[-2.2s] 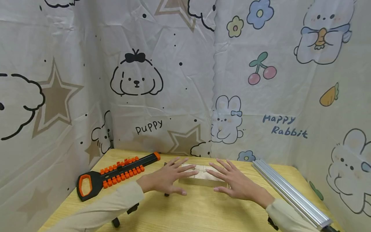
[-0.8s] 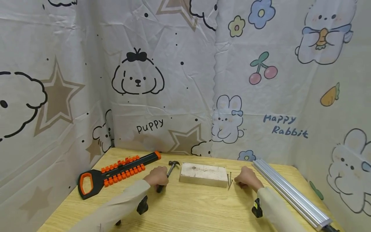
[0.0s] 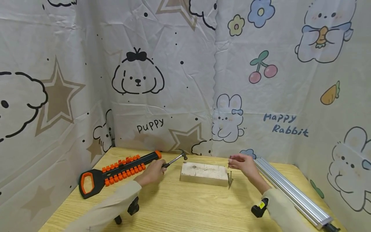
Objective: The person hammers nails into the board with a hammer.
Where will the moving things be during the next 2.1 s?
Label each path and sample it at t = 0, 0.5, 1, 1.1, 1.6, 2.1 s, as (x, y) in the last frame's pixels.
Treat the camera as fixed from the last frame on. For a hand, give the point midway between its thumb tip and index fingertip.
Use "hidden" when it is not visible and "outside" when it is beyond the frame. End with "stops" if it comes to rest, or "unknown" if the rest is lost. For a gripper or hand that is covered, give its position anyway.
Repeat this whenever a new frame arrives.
small claw hammer with black grip: (173, 161) (180, 154) (183, 156) (184, 155) (184, 152) (183, 152)
thin metal nail: (228, 162) (202, 161) (199, 163) stops
left hand: (166, 168) (173, 162) (179, 163) (179, 162) (178, 159) (178, 158)
right hand: (227, 158) (201, 157) (199, 158) stops

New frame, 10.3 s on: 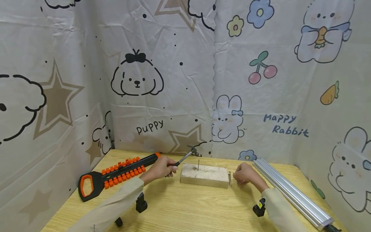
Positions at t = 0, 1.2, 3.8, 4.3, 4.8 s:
small claw hammer with black grip: (181, 160) (183, 159) (189, 156) (187, 147) (188, 161)
thin metal nail: (234, 176) (203, 166) stops
left hand: (178, 167) (180, 164) (184, 159) (184, 158) (182, 162)
right hand: (234, 175) (201, 161) stops

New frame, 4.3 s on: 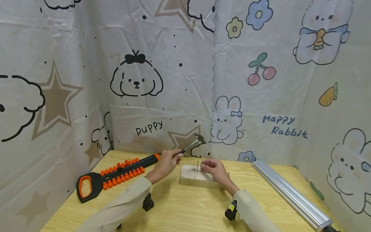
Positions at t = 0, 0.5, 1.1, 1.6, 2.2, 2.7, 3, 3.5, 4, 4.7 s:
small claw hammer with black grip: (187, 148) (187, 161) (183, 152) (183, 145) (187, 155) (186, 149) (188, 149) (188, 161) stops
right hand: (201, 163) (201, 164) (201, 163) (201, 163) (201, 163) (202, 163) (201, 163) (201, 164) (204, 162) (221, 161)

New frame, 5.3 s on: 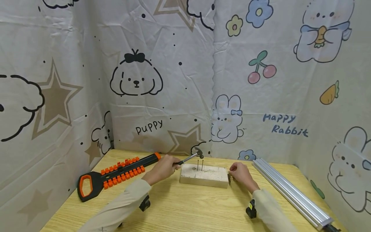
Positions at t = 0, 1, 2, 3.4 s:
thin metal nail: hidden (231, 176) (216, 162) (206, 166)
right hand: (228, 171) (232, 178) (215, 156) (205, 162)

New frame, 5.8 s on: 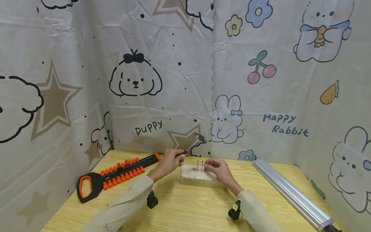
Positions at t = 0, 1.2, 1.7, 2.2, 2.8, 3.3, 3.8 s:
small claw hammer with black grip: (189, 149) (191, 160) (191, 155) (191, 150) (189, 159) (188, 160) (185, 160)
left hand: (186, 159) (186, 164) (186, 160) (187, 160) (188, 165) (190, 165) (186, 167)
right hand: (204, 163) (204, 163) (205, 163) (204, 163) (205, 163) (219, 160) (229, 172)

